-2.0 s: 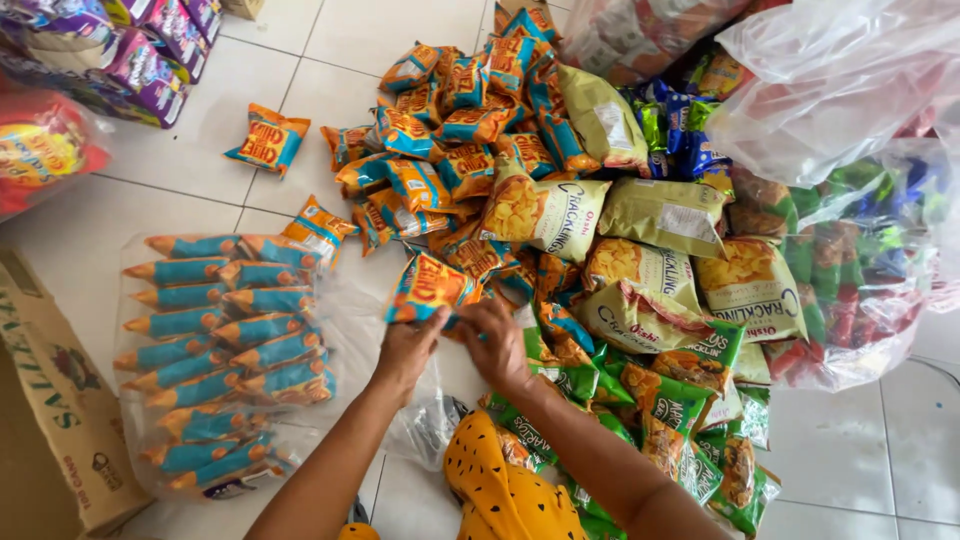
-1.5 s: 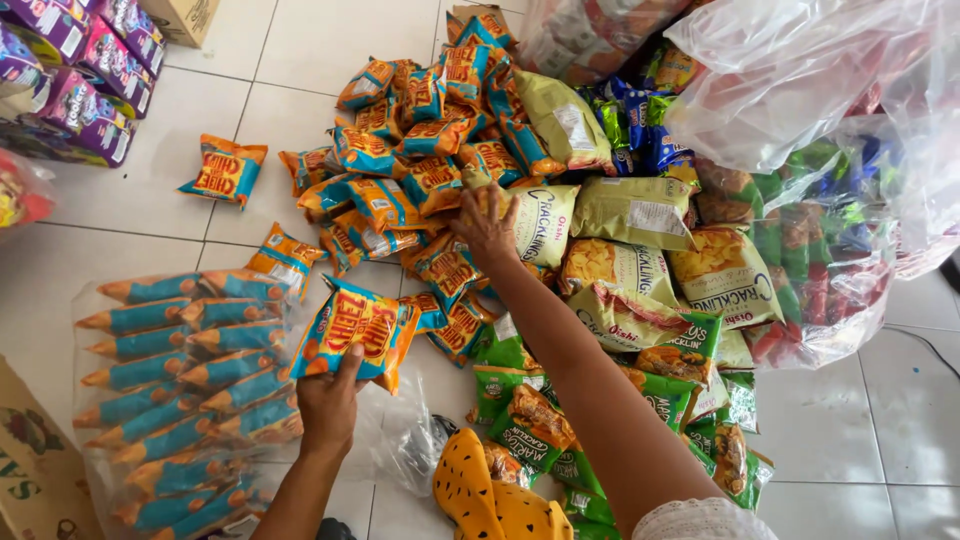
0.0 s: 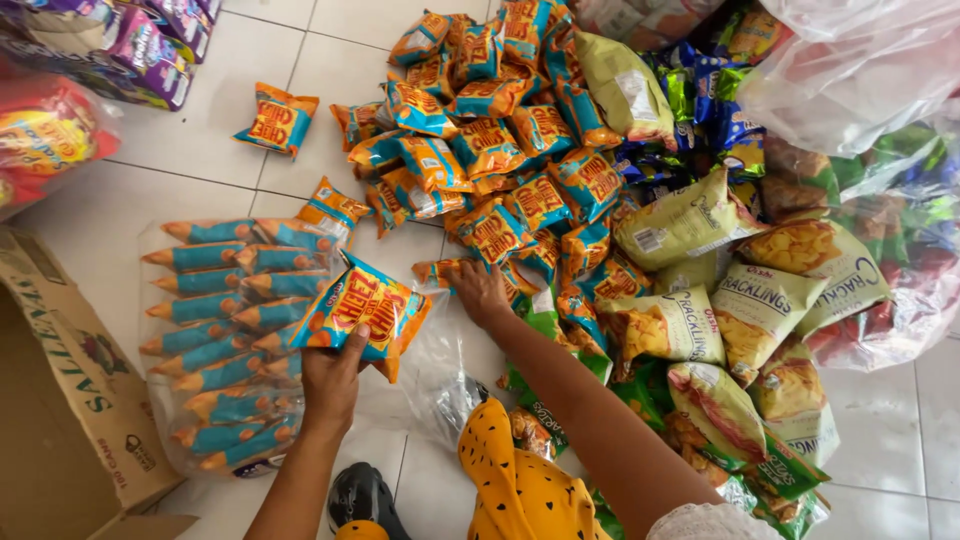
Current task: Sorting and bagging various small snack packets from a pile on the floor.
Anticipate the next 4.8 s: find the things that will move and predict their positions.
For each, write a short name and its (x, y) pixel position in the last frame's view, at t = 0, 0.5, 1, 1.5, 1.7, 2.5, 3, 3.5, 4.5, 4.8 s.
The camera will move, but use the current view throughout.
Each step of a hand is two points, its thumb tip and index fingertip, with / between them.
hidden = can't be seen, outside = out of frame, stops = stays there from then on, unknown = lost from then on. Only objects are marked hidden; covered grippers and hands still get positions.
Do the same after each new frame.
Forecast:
clear plastic bag of chip packets: (285, 345) (285, 345) (285, 345) (285, 345) (285, 345) (252, 320) (245, 323) (236, 325) (273, 309) (281, 317)
orange and teal Cheez Chips packet: (363, 312) (377, 331) (389, 356) (421, 361) (434, 364) (473, 342) (418, 351) (324, 407) (284, 398) (285, 413)
orange and teal Cheez Chips packet: (447, 274) (468, 297) (400, 421) (402, 404) (404, 404) (456, 333) (401, 342) (299, 393) (278, 369) (281, 383)
left hand: (362, 326)/(347, 301) (361, 342)/(353, 319) (332, 363)/(368, 334) (419, 427)/(355, 327) (441, 445)/(386, 322) (395, 377)/(385, 363) (394, 348)/(374, 338) (407, 356)/(401, 341) (393, 362)/(385, 345) (423, 356)/(406, 318)
right hand: (464, 289)/(451, 271) (520, 286)/(486, 281) (472, 378)/(422, 404) (455, 434)/(411, 343) (450, 444)/(408, 309) (478, 363)/(477, 327) (421, 362)/(427, 327) (321, 415)/(306, 375) (337, 382)/(330, 355) (466, 372)/(463, 370)

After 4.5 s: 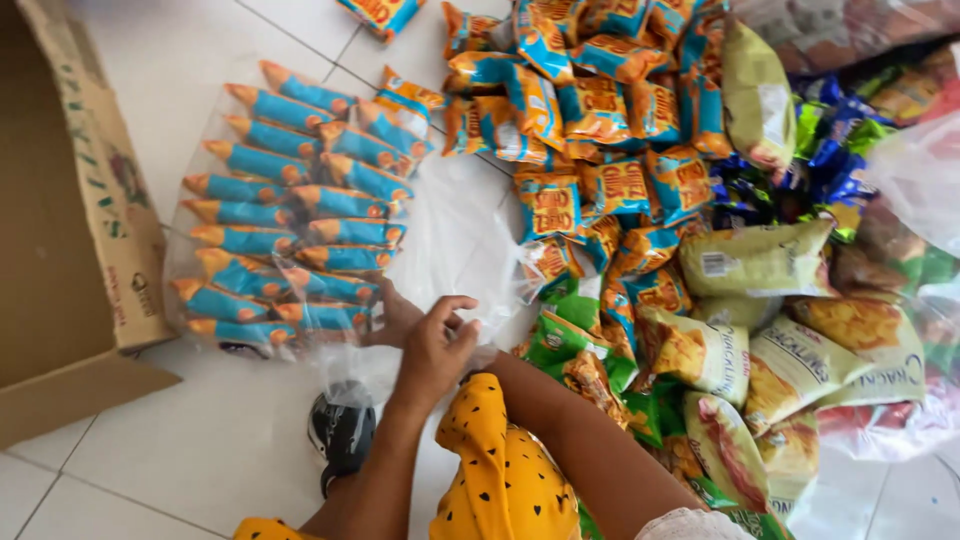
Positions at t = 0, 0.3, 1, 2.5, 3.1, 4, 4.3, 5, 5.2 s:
clear plastic bag of chip packets: (353, 225) (372, 239) (334, 258) (340, 254) (340, 254) (340, 254) (340, 254) (328, 231) (335, 236)
orange and teal Cheez Chips packet: (330, 287) (309, 289) stops
orange and teal Cheez Chips packet: (549, 262) (549, 262) (549, 262) (639, 337) (617, 295) (637, 353) (631, 375) (555, 353) (551, 326)
orange and teal Cheez Chips packet: hidden hidden (674, 313) (700, 310) (711, 325) (645, 328) (637, 345) (550, 340) (548, 311)
green snack packet: (567, 312) (567, 312) (594, 367) (578, 380) stops
left hand: (477, 326)/(472, 305) (523, 333)/(521, 290) (513, 310)/(526, 295) (626, 348)/(620, 322) (618, 325)/(596, 285) (621, 380)/(620, 304) (610, 410)/(622, 325) (467, 355)/(468, 341) (501, 347)/(493, 321)
right hand: (396, 322)/(389, 290) (522, 351)/(516, 348) (579, 429)/(583, 378) (667, 327)/(663, 304) (723, 320)/(725, 305) (684, 358)/(759, 290) (660, 388)/(648, 301) (578, 366)/(575, 348) (546, 338)/(550, 313)

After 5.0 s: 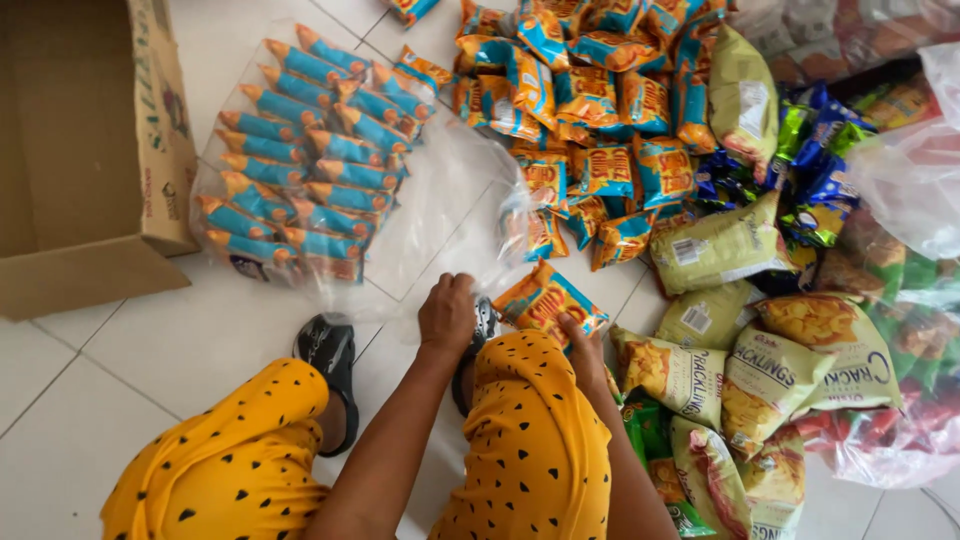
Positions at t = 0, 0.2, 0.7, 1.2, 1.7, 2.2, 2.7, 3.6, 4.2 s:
orange and teal Cheez Chips packet: (550, 306) (548, 273) (453, 257) (406, 289) (334, 295) (311, 296) (293, 284) (302, 292) (302, 292)
orange and teal Cheez Chips packet: (546, 291) (546, 257) (462, 238) (409, 271) (338, 273) (326, 277) (313, 264) (320, 270) (320, 270)
left hand: (468, 294)/(470, 281) (496, 274)/(491, 249) (499, 279)/(493, 246) (507, 291)/(501, 272) (494, 309)/(492, 291) (478, 291)/(476, 286) (466, 296)/(459, 277) (422, 197)/(416, 173) (497, 185)/(491, 149)
right hand: (569, 317)/(570, 306) (540, 280)/(548, 263) (529, 254)/(506, 239) (494, 271)/(478, 261) (342, 312)/(345, 263) (336, 307)/(352, 264) (338, 305)/(342, 244) (412, 214)/(401, 199) (584, 201)/(596, 200)

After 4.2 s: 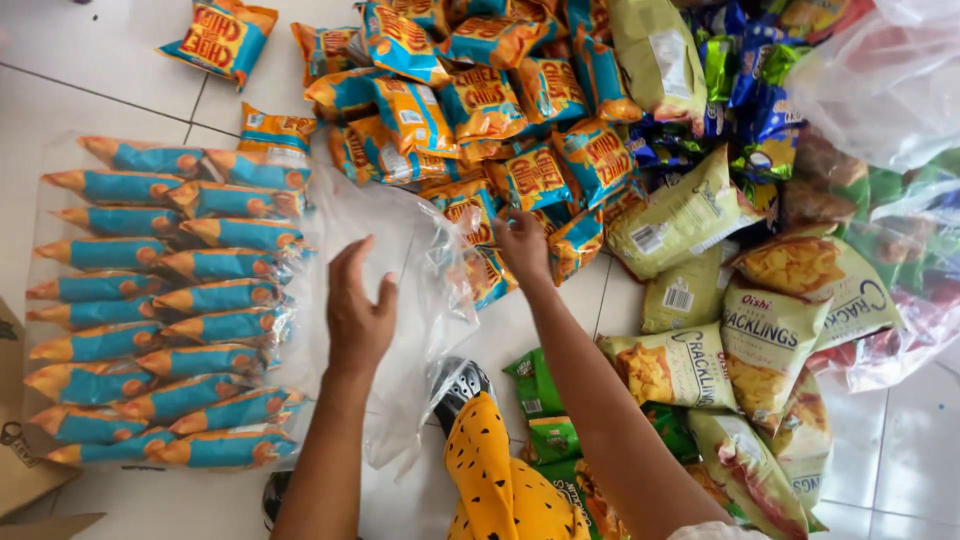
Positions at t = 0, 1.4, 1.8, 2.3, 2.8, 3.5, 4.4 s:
clear plastic bag of chip packets: (240, 307) (240, 307) (240, 307) (240, 307) (240, 307) (232, 296) (227, 290)
orange and teal Cheez Chips packet: (483, 276) (489, 313) (505, 323) (549, 329) (552, 326) (554, 305) (441, 319)
orange and teal Cheez Chips packet: (576, 243) (571, 272) (574, 289) (581, 314) (557, 325) (537, 303) (417, 316)
left hand: (388, 277)/(363, 241) (499, 324)/(478, 292) (508, 334)/(494, 302) (540, 348)/(522, 304) (549, 375)/(522, 306) (473, 334)/(436, 285) (380, 289)/(378, 271)
right hand: (498, 224)/(510, 216) (590, 278)/(596, 248) (580, 306)/(589, 253) (643, 353)/(610, 303) (613, 378)/(616, 314) (570, 334)/(564, 309) (421, 364)/(437, 327)

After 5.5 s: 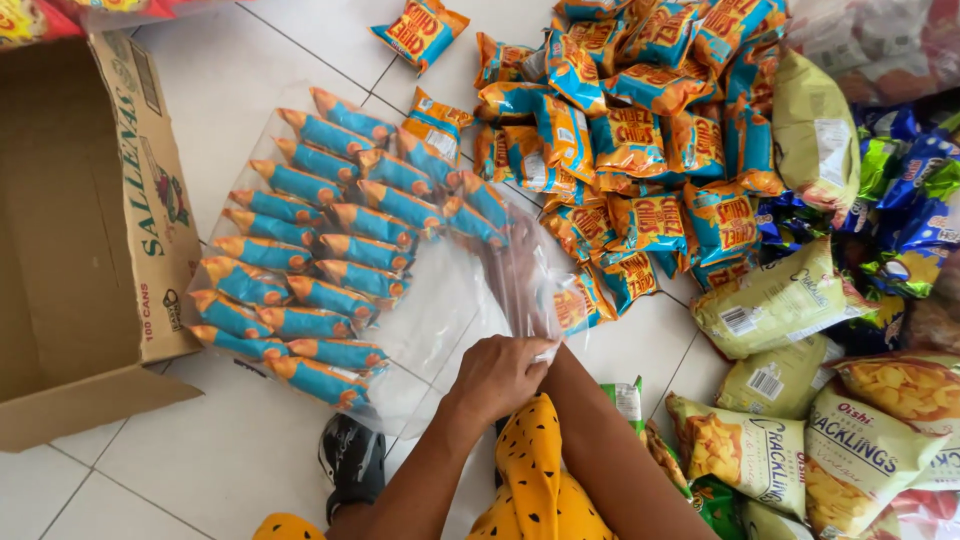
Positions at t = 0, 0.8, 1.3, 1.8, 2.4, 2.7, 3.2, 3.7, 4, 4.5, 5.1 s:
clear plastic bag of chip packets: (375, 255) (374, 237) (377, 239) (373, 239) (373, 242) (378, 237) (368, 254) (362, 256) (364, 263) (360, 277) (360, 277)
orange and teal Cheez Chips packet: (471, 222) (472, 206) (463, 221) (460, 193) (465, 201) (470, 198) (456, 222) stops
orange and teal Cheez Chips packet: (579, 301) (579, 301) (579, 301) (579, 301) (579, 301) (579, 301) (579, 301) (579, 301) (579, 301) (580, 318) (652, 370)
left hand: (546, 359)/(550, 344) (556, 354)/(551, 320) (550, 359)/(548, 319) (544, 359)/(549, 326) (540, 362)/(546, 345) (544, 361)/(556, 330) (546, 365)/(556, 337) (546, 367)/(552, 340) (541, 364)/(551, 326) (668, 406)/(684, 373) (658, 378)/(622, 334)
right hand: (495, 234)/(506, 212) (464, 234)/(502, 213) (446, 285)/(476, 246) (459, 250)/(480, 199) (461, 268)/(477, 216) (466, 265)/(481, 212) (537, 314)/(527, 288) (625, 340)/(645, 314) (583, 343)/(607, 301) (587, 337)/(607, 315) (671, 399)/(669, 400)

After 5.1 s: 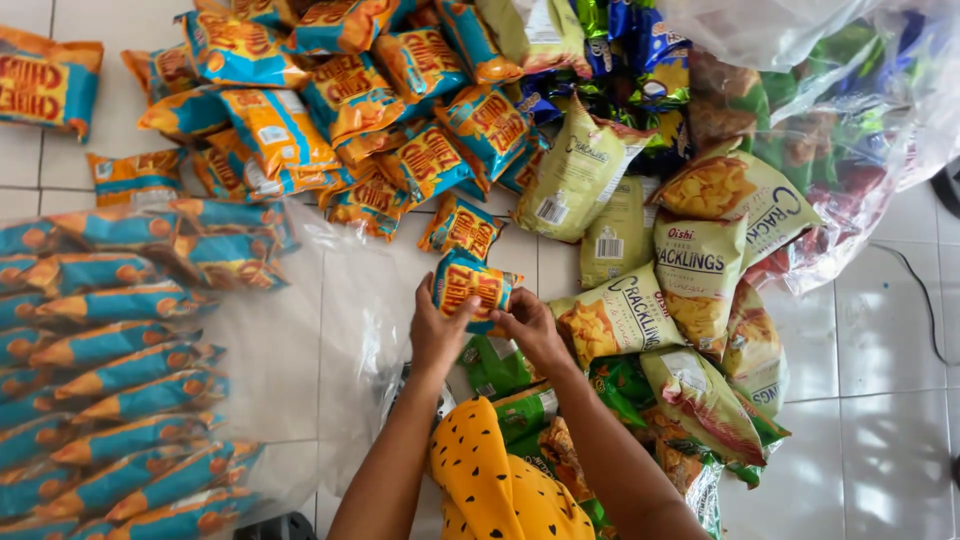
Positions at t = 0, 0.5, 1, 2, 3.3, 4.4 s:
clear plastic bag of chip packets: (165, 375) (165, 375) (165, 375) (165, 375) (165, 375) (128, 371)
orange and teal Cheez Chips packet: (474, 289) (451, 277) (504, 322) (544, 464) (462, 316) (230, 331)
orange and teal Cheez Chips packet: (463, 229) (474, 228) (514, 275) (551, 388) (455, 278) (232, 294)
left hand: (474, 297)/(427, 275) (444, 281)/(418, 267) (483, 322)/(469, 292) (576, 506)/(603, 453) (405, 410)/(373, 385) (308, 366)/(293, 348)
right hand: (500, 306)/(503, 305) (486, 236)/(498, 237) (538, 299)/(533, 272) (574, 364)/(533, 338) (471, 329)/(476, 294) (252, 352)/(249, 298)

